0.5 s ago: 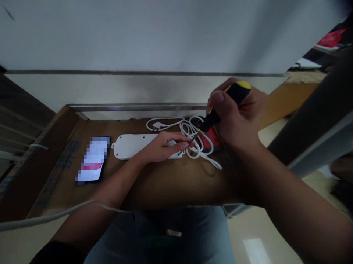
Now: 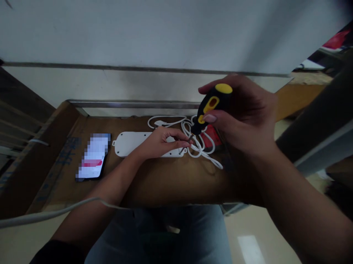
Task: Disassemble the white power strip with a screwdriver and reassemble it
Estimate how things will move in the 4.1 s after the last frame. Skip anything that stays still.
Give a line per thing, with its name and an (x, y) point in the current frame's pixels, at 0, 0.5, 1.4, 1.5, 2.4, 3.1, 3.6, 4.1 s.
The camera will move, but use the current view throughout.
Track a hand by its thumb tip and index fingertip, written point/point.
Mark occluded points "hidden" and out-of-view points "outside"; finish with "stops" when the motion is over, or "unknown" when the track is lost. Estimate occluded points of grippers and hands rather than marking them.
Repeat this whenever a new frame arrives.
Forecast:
black and yellow screwdriver: (201, 121) (200, 121) (202, 125) (201, 126) (200, 128) (204, 127) (205, 125) (201, 133)
left hand: (190, 145)/(191, 145) (191, 154)/(189, 147) (193, 159)/(196, 152) (192, 159)/(197, 152) (191, 151)/(193, 150) (187, 145)/(185, 126) (175, 162)/(181, 135) (174, 161)/(184, 134)
right hand: (198, 117)/(203, 94) (203, 121)/(200, 93) (192, 127)/(215, 99) (195, 128)/(214, 100) (195, 140)/(205, 107) (205, 112)/(205, 112) (198, 119)/(223, 93) (216, 138)/(209, 110)

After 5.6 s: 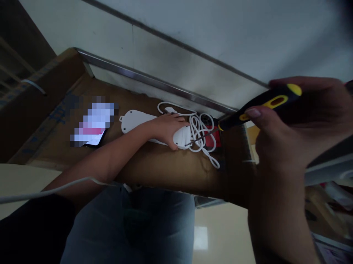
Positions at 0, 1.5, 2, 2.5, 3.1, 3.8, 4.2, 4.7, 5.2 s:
black and yellow screwdriver: (237, 119) hidden hidden hidden (238, 120) (235, 117) (241, 118) (247, 114) (251, 116)

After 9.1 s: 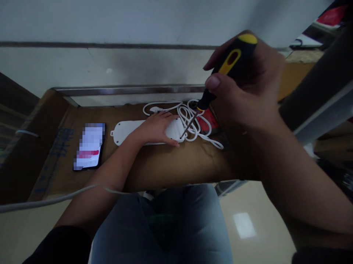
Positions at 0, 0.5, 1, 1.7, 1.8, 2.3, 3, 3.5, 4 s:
right hand: (209, 76)/(204, 70) (214, 78)/(208, 73) (223, 74)/(209, 63) (215, 71)/(205, 59) (221, 69)/(210, 40) (201, 82)/(203, 64) (207, 80)/(209, 64) (208, 79)/(204, 55) (210, 76)/(206, 59)

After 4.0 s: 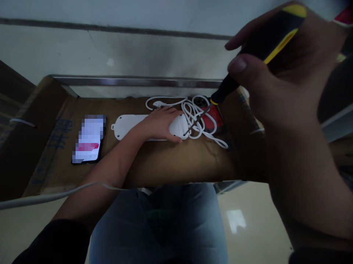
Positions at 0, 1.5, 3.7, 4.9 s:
black and yellow screwdriver: (227, 86) (227, 82) (255, 58) (241, 52)
left hand: (180, 142)/(185, 114) (180, 142)/(185, 114) (182, 134)/(182, 127) (184, 152)/(181, 156)
right hand: (233, 62)/(227, 43) (236, 64)/(239, 22) (308, 16)/outside (269, 27)/outside

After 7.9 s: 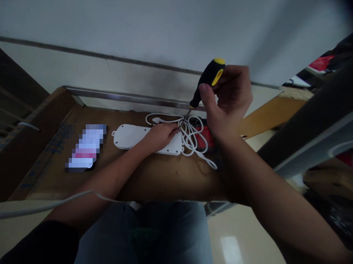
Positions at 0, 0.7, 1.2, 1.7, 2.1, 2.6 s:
left hand: (178, 131)/(179, 133) (185, 140)/(180, 132) (179, 132)/(180, 133) (185, 151)/(182, 130) (183, 153)/(182, 131) (184, 154)/(180, 134)
right hand: (201, 89)/(214, 75) (200, 90)/(214, 64) (204, 84)/(221, 59) (201, 86)/(220, 59) (207, 89)/(225, 44) (201, 90)/(224, 66)

